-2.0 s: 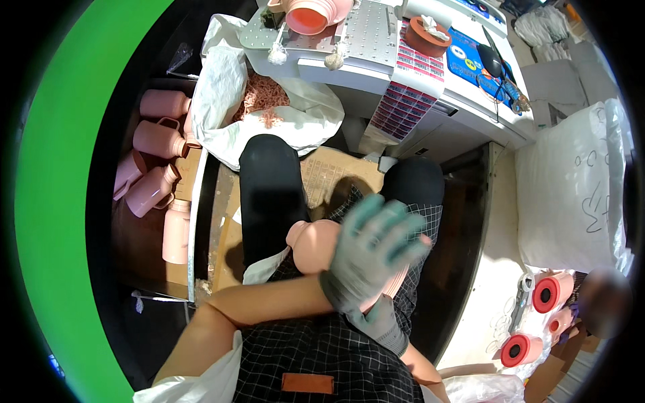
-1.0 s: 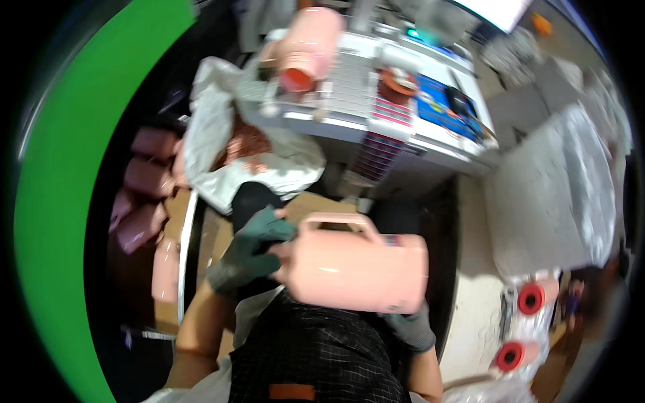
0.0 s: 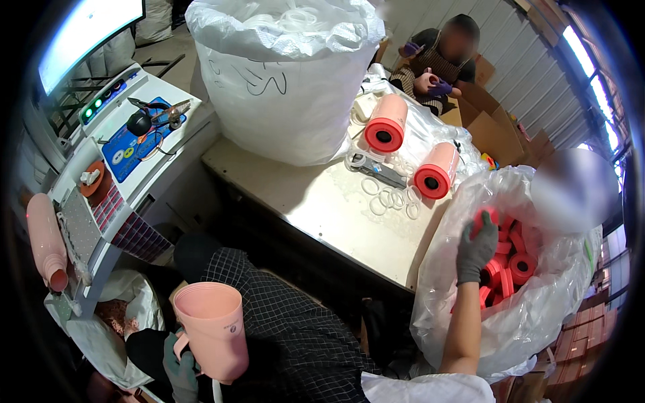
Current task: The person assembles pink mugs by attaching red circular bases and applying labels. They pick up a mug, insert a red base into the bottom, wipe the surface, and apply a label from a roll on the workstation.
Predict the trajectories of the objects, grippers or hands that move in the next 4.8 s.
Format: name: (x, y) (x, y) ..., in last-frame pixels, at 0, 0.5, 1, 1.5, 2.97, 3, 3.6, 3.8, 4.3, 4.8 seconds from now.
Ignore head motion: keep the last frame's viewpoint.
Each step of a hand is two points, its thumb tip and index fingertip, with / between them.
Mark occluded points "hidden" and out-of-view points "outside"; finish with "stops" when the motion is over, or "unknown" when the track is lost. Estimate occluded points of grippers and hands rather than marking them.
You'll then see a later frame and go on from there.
pink mug with handle: (214, 332) (199, 341) (213, 353) (224, 346) (435, 136) (444, 136) hidden hidden hidden (433, 119)
pink mug with handle: (102, 368) (102, 368) (102, 368) (102, 368) hidden hidden (130, 360) (130, 362) (125, 387) (197, 370)
red circular base: (486, 222) (242, 274) (210, 305) (229, 302) (428, 195) (438, 190) hidden hidden hidden (430, 135)
left hand: (188, 351)/(185, 332) (192, 364)/(179, 353) (212, 363)/(201, 347) (242, 367)/(217, 354) (180, 379)/(168, 373) (172, 373)/(164, 369) (151, 371)/(151, 374) (150, 370)/(147, 371) (206, 372)/(193, 375) (276, 296)/(238, 276)
right hand: (471, 227)/(485, 218) (256, 280)/(254, 257) (232, 317)/(206, 291) (229, 320)/(214, 295) (379, 185)/(382, 168) (387, 180)/(389, 165) (294, 147)/(276, 156) (278, 184)/(275, 179) (232, 330)/(194, 290) (280, 297)/(264, 296)

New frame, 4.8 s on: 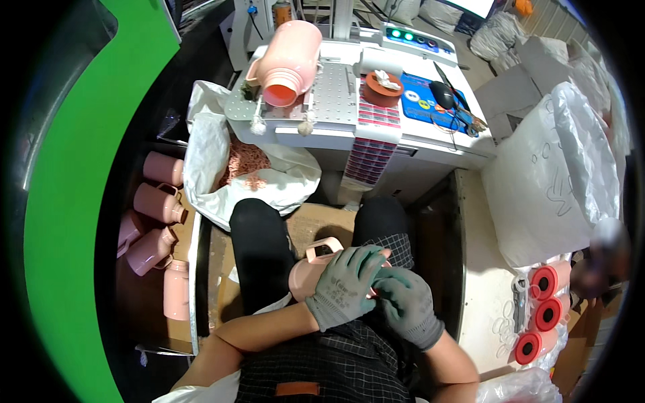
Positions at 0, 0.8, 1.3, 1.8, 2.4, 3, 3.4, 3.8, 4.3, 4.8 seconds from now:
pink mug with handle: (314, 274) (306, 282) (345, 284) (350, 285) (355, 260) (335, 261) (338, 275) (373, 284) (420, 254) (428, 243)
translucent white sealing ring: hidden hidden hidden (495, 287) (355, 253) hidden hidden hidden hidden hidden
left hand: (382, 290)/(387, 252) (353, 334)/(371, 300) (312, 307)/(320, 266) (322, 290)/(327, 235) (342, 301)/(343, 277) (327, 283)/(321, 267) (333, 278)/(337, 254) (361, 289)/(361, 258) (351, 181)/(334, 169) (349, 147)/(340, 129)
right hand: (386, 294)/(382, 282) (428, 258)/(432, 234) (433, 278)/(433, 275) (493, 282)/(495, 282) (345, 295)/(358, 275) (319, 303)/(330, 285) (321, 300)/(336, 292) (363, 311)/(388, 302) (446, 294)/(447, 278) (425, 305)/(458, 280)

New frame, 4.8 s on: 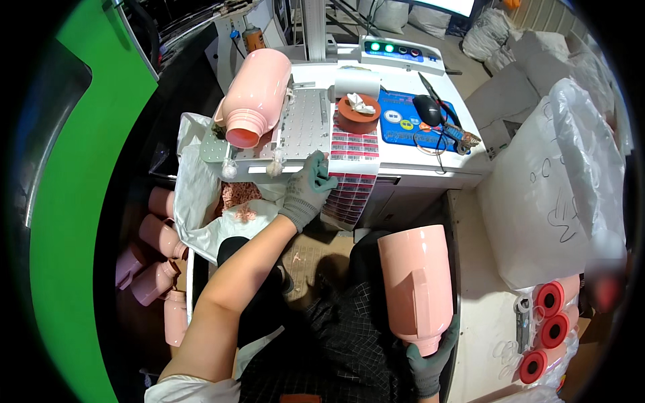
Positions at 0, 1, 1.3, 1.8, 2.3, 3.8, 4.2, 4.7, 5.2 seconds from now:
pink mug with handle: (256, 94) (256, 94) (256, 94) (236, 116) (182, 282) (211, 300) (222, 295) (262, 275) (359, 372)
pink mug with handle: (416, 285) (408, 297) (420, 290) (420, 174) (262, 94) (244, 99) stops
small red and grey label: (335, 178) (391, 272) (431, 256) (409, 113) (218, 72) hidden hidden hidden hidden
left hand: (336, 181)/(325, 161) (382, 271)/(381, 269) (331, 246)/(310, 218) (245, 180)/(242, 155) (239, 332)/(222, 334) (207, 324)/(176, 299) (194, 324)/(164, 291) (168, 293)/(172, 258) (309, 379)/(291, 347)
right hand: (415, 344)/(454, 315) (387, 351)/(439, 327) (411, 343)/(450, 318) (428, 257)/(485, 213) (281, 156)/(286, 91) (403, 243)/(413, 243) (397, 277)/(418, 258) (397, 317)/(414, 300) (429, 335)/(411, 324)

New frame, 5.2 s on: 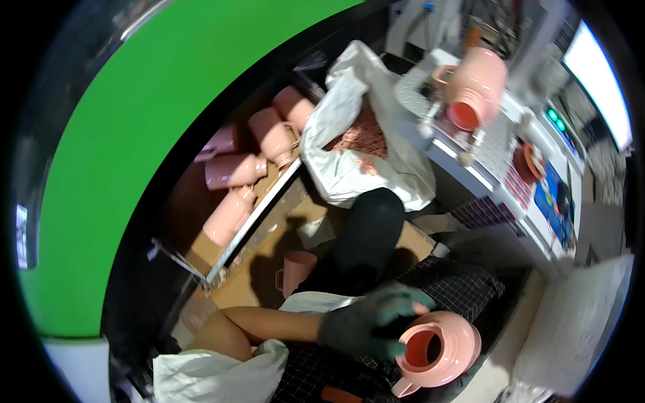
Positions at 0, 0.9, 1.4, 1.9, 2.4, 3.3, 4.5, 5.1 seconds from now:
pink mug with handle: (441, 349) (409, 321) (390, 304) (436, 293) (443, 287) (444, 262) (466, 271) (551, 197)
pink mug with handle: (476, 87) (476, 87) (476, 87) (476, 87) (476, 87) (476, 87) (476, 87) (459, 107)
pink mug with handle: (298, 274) (261, 256) (187, 224) stops
left hand: (401, 337)/(416, 302) (234, 250)/(238, 244) (330, 265)/(331, 231) (379, 287)/(387, 236) (411, 290)/(427, 266) (404, 255)/(416, 246) (402, 257)/(401, 223) (444, 165)/(457, 148)
right hand: (470, 351)/(461, 336) (456, 309)/(453, 302) (443, 300)/(440, 295) (470, 306)/(466, 300) (411, 292)/(453, 255) (415, 323)/(458, 295) (470, 336)/(482, 301) (535, 255)/(573, 240)

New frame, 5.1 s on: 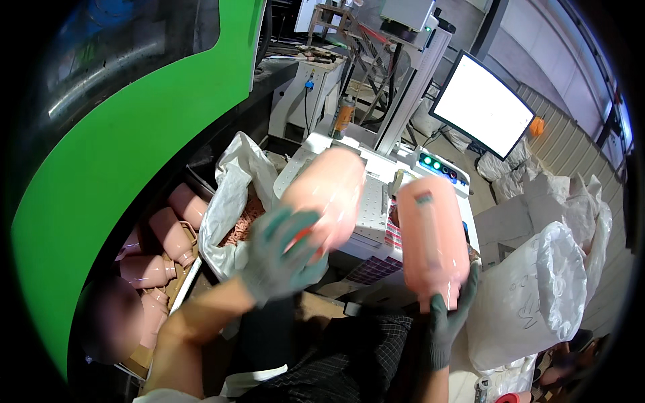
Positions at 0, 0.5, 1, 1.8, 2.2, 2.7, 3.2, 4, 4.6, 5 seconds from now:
pink mug with handle: (433, 240) (340, 159) (341, 180) stops
pink mug with handle: (324, 196) (273, 349) (277, 313) (346, 374) (342, 378) (334, 377) (329, 377) (336, 381) (339, 379) (342, 377)
left hand: (319, 249)/(325, 233) (256, 360)/(235, 333) (206, 316)/(202, 298) (305, 343)/(303, 338) (352, 362)/(356, 346) (349, 357)/(351, 345) (363, 362)/(364, 351) (338, 342)/(340, 327) (339, 352)/(346, 338) (342, 354)/(351, 342)
right hand: (430, 292)/(470, 263) (318, 192)/(335, 160) (374, 265)/(377, 252) outside/(357, 390) outside/(332, 389) outside/(315, 391) outside/(311, 385) outside/(315, 394) (319, 402)/(320, 389) outside/(318, 394)

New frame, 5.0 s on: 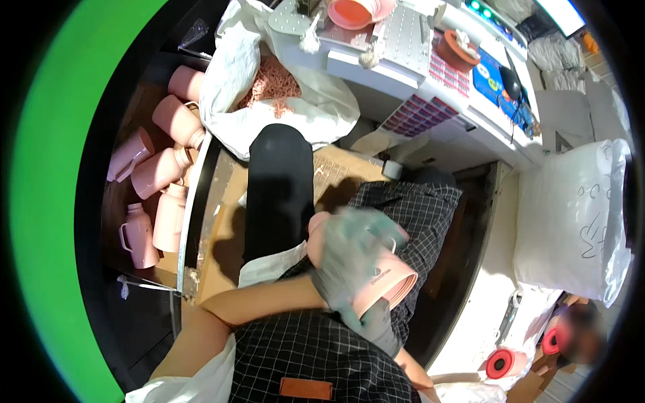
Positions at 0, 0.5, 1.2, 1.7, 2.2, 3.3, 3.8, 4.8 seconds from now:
pink mug with handle: (371, 267) (359, 259) (356, 233) (337, 215) (364, 254) (352, 259) (362, 258) hidden
red circular base: hidden hidden hidden (430, 273) (461, 242) (416, 257) (426, 258) hidden
small red and grey label: hidden hidden hidden hidden (348, 240) (368, 263) (384, 272) hidden
left hand: (374, 232)/(386, 215) (353, 198)/(362, 179) (336, 204)/(348, 184) (301, 191)/(310, 186) (325, 248)/(330, 223) (335, 290)/(343, 256) (342, 291)/(356, 270) (183, 170)/(182, 169)
right hand: (337, 302)/(343, 284) (344, 298)/(348, 280) outside (452, 289)/(461, 275) (455, 262)/(464, 239) (415, 274)/(426, 240) (440, 263)/(437, 242) (540, 268)/(543, 251)

